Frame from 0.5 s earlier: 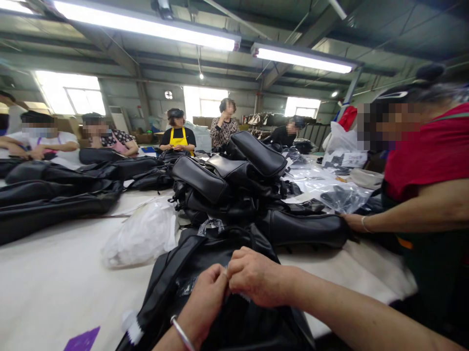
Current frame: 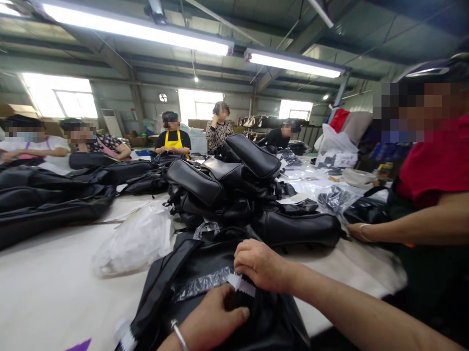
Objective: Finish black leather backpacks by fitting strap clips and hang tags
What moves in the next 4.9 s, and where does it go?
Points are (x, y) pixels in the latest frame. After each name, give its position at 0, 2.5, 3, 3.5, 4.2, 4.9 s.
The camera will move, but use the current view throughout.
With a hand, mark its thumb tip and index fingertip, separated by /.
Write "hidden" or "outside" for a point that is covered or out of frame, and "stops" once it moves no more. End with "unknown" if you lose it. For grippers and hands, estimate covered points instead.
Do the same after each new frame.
black leather backpack: (213, 297) (225, 310) (224, 341) (214, 344) outside (216, 334)
white serrated strap clip: (241, 284) (271, 283) (263, 286) (251, 306) (237, 320) (246, 303)
right hand: (237, 267)/(239, 273) outside/(300, 314) (288, 333)/(277, 318) (277, 315)/(274, 317) (280, 320)/(275, 312) (279, 321)/(278, 318)

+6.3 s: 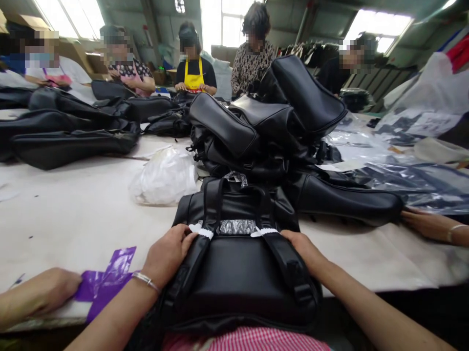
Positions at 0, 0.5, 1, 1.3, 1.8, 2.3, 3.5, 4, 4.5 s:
black leather backpack: (238, 258) (235, 256) (234, 257) (234, 259) (235, 261) (236, 257) (242, 255) (251, 264) (238, 266)
white serrated strap clip: (265, 232) (268, 233) (289, 247) (289, 247) (289, 247) (289, 247) (289, 247) hidden hidden
left hand: (194, 234)/(191, 234) (255, 321)/(260, 265) (254, 314)/(260, 263) (254, 309)/(259, 262) (252, 311)/(259, 263) (248, 311)/(257, 262) unknown
right hand: (280, 248)/(277, 250) (282, 245)/(280, 248) (287, 304)/(272, 252) (311, 334)/(282, 274) (291, 304)/(275, 288) (310, 326)/(292, 312) (304, 322)/(293, 313) (265, 276)/(260, 240) (263, 287)/(257, 252)

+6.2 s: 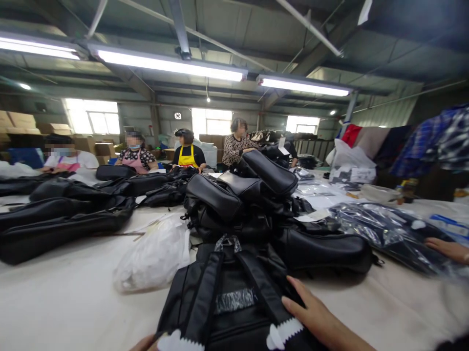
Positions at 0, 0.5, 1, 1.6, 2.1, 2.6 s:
black leather backpack: (234, 307) (221, 305) (232, 308) (263, 305) (252, 329) (237, 335)
white serrated strap clip: (284, 332) (293, 340) hidden hidden hidden hidden
right hand: (284, 297)/(286, 276) (293, 306)/(278, 287) (262, 276)/(241, 277) (337, 296)/(316, 295) (324, 350)/(304, 316) outside

